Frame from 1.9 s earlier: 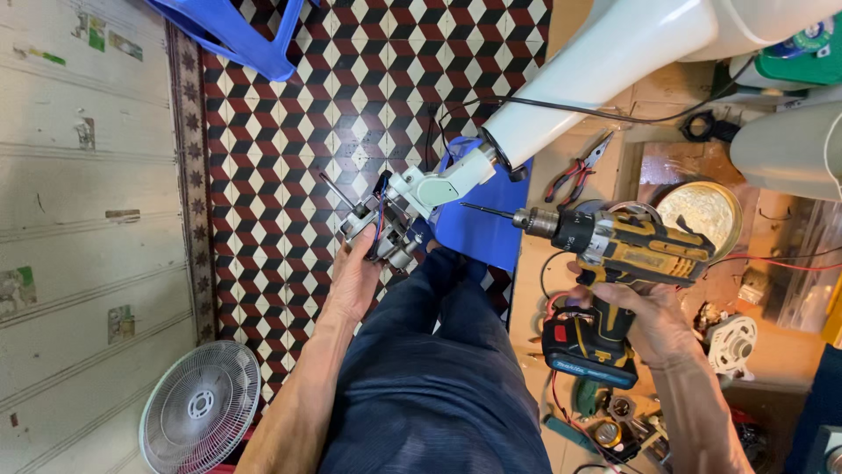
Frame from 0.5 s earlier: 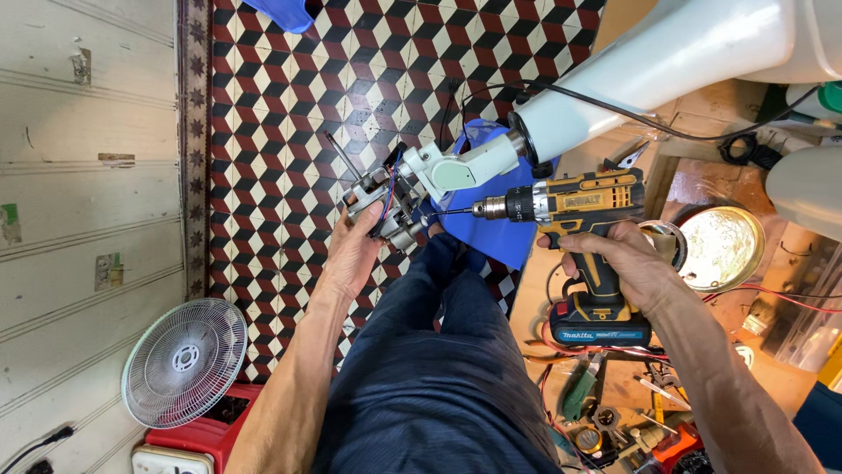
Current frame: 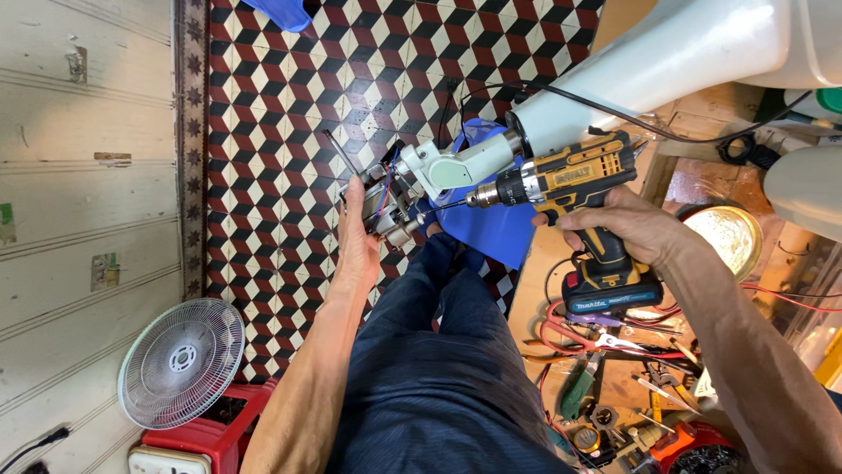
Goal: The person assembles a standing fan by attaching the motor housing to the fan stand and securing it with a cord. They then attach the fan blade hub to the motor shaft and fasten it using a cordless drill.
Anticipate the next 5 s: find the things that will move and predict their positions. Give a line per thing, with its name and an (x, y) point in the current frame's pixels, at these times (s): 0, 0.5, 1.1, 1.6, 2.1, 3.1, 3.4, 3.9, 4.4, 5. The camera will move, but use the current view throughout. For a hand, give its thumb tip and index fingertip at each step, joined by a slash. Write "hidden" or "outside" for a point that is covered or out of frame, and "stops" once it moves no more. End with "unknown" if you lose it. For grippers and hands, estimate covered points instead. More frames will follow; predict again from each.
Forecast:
yellow and black cordless drill: (581, 198) (580, 198) (580, 207) (581, 206) (582, 204) (579, 209) (578, 210) (560, 260) (638, 410) (657, 424)
white standing fan with exposed motor: (566, 113) (564, 113) (569, 116) (568, 119) (571, 118) (573, 118) (572, 121) (561, 103) (612, 120) (655, 179)
left hand: (351, 190)/(359, 178) (352, 185)/(363, 179) (346, 181)/(360, 174) (352, 183)/(359, 177) (354, 184)/(356, 174) (355, 185)/(359, 176) (354, 186)/(353, 175) (347, 170)/(378, 177) (387, 188)/(404, 182) (466, 270)/(477, 270)
right hand: (562, 222)/(547, 211) (556, 224)/(547, 219) (557, 235)/(546, 230) (556, 232)/(550, 233) (554, 234)/(554, 237) (550, 240)/(547, 240) (552, 241)/(536, 235) (537, 279)/(522, 265) (621, 413)/(610, 393) (637, 418)/(640, 413)

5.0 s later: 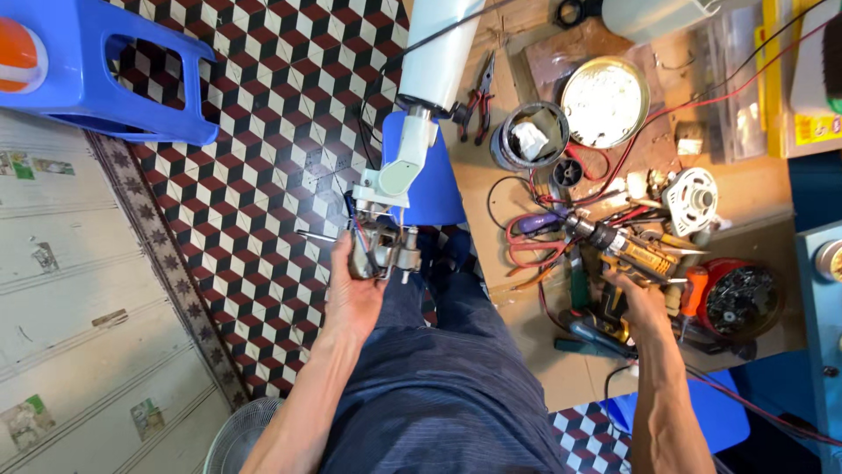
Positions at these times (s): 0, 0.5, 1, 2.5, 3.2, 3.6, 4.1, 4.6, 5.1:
yellow and black cordless drill: (629, 270) (589, 257) stops
white standing fan with exposed motor: (432, 68) (442, 77) (443, 81) (440, 81) (449, 72) (396, 17) outside outside outside
left hand: (342, 237)/(364, 235) (380, 243)/(397, 239) (389, 246)/(393, 248) (383, 243)/(402, 246) (378, 249)/(401, 251) (285, 226)/(303, 224) outside unknown
right hand: (607, 275)/(612, 271) (449, 237)/(441, 227) (448, 232)/(438, 225) (450, 237)/(446, 222) (478, 109)/(466, 116) (408, 18)/(404, 27) outside outside outside

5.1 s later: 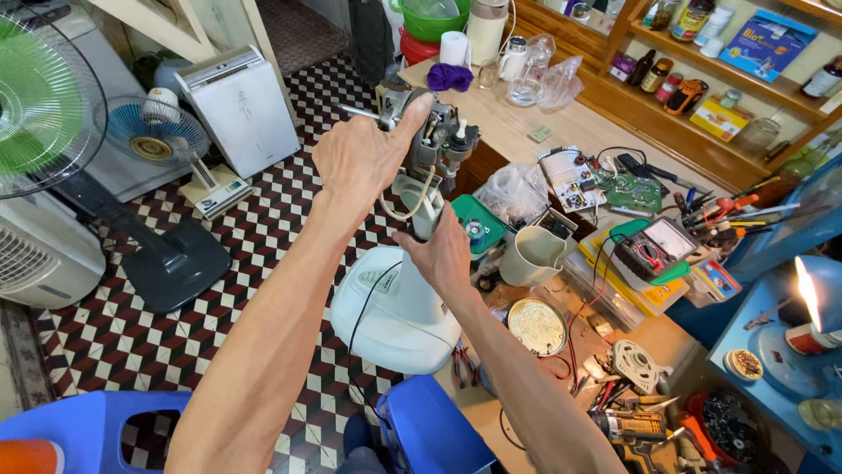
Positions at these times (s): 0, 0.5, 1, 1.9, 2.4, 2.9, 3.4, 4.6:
white standing fan with exposed motor: (421, 263) (419, 251) (419, 251) (409, 249) (415, 250) (409, 246) (410, 237) (414, 220)
left hand: (427, 105)/(374, 148) (437, 166)/(430, 66) (431, 153)/(429, 77) (411, 158)/(430, 84) (379, 184)/(380, 173) (420, 184)/(418, 157) (407, 173)/(408, 156) (405, 164)/(415, 152)
right hand: (396, 239)/(443, 202) (416, 228)/(444, 198) (414, 228)/(442, 201) (407, 224)/(437, 204) (416, 226)/(440, 194) (412, 226)/(440, 201) (421, 223)/(458, 197) (432, 199)/(437, 193)

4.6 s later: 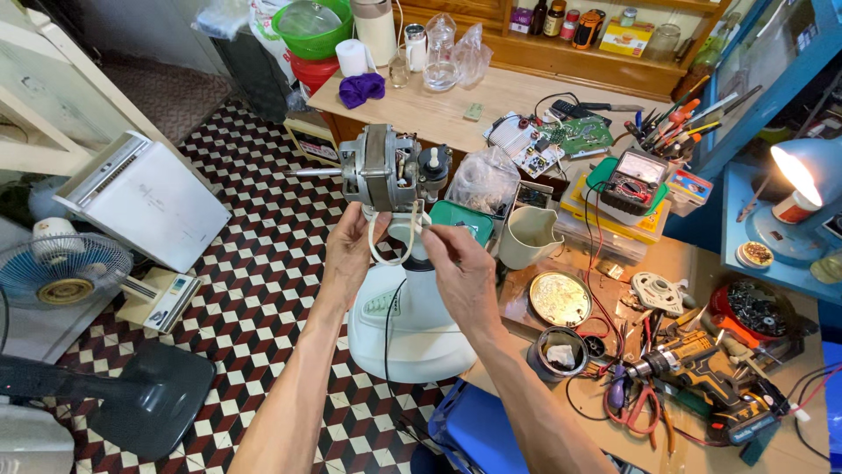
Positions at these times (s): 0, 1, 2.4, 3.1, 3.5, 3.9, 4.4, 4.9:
white standing fan with exposed motor: (418, 269) (414, 253) (416, 270) (394, 275) (388, 276) (388, 277) (387, 276) (394, 277)
left hand: (386, 215)/(388, 197) (383, 217)/(386, 210) (399, 178)/(360, 101) (384, 147)/(348, 119) (389, 147)/(351, 119) (377, 141)/(352, 112) stops
right hand: (431, 240)/(431, 232) (414, 221)/(418, 214) (466, 254)/(463, 253) (436, 264)/(439, 253) (436, 251)/(434, 258) (430, 259)/(428, 249) (433, 259)/(430, 248) (439, 247)/(442, 255)

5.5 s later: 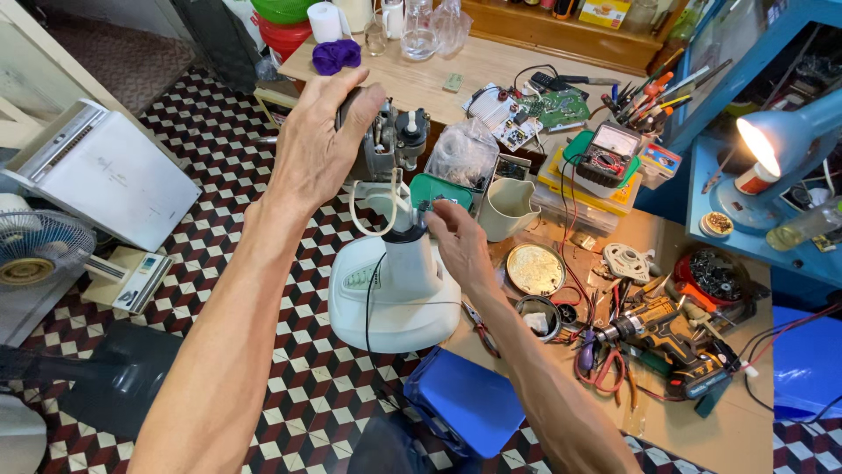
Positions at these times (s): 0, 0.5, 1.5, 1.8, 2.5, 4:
white standing fan with exposed motor: (408, 248) (396, 250) (377, 240) (391, 247) (393, 246) (401, 247)
left hand: (378, 99)/(359, 64) (373, 236)/(368, 217) (379, 227)/(391, 208) (394, 223)/(408, 215) (394, 222)/(407, 210) (408, 223)/(414, 214)
right hand: (431, 218)/(437, 204) (395, 239)/(418, 185) (372, 229)/(379, 210) (420, 211)/(422, 208) (409, 201)/(407, 207) (427, 208)/(428, 211)

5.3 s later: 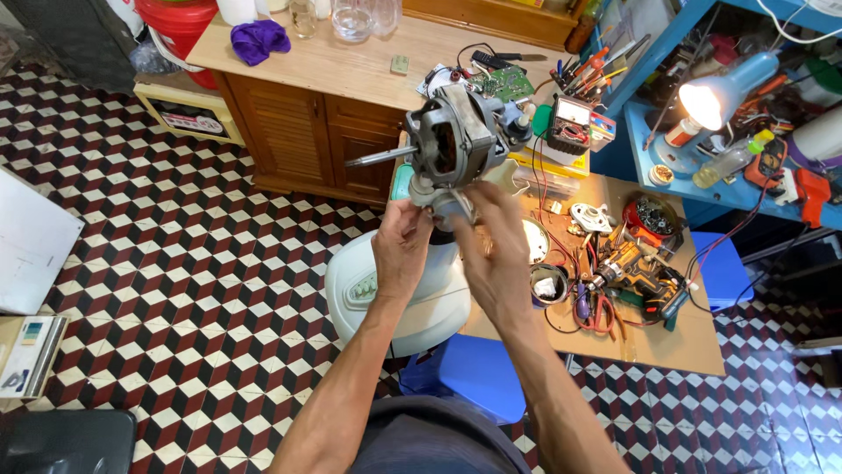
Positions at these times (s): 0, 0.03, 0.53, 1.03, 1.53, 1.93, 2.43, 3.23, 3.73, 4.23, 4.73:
white standing fan with exposed motor: (442, 240) (442, 240) (433, 237) (431, 240) (441, 247) (445, 249) (452, 244) (470, 264) (471, 254) (472, 263) (464, 257)
left hand: (430, 214)/(425, 206) (427, 213)/(422, 206) (422, 207)/(415, 193) (417, 223)/(412, 223) (424, 219)/(420, 222) (419, 224)/(421, 216) (430, 242)/(432, 239) (445, 241)/(445, 225) (449, 242)/(449, 230) (433, 238)/(441, 237) (423, 234)/(434, 233)
right hand: (468, 209)/(476, 195) (475, 211)/(482, 197) (466, 204)/(464, 211) (441, 192)/(438, 207) (439, 196)/(440, 205) (482, 199)/(481, 189) (463, 239)/(472, 185) (472, 244)/(472, 211) stops

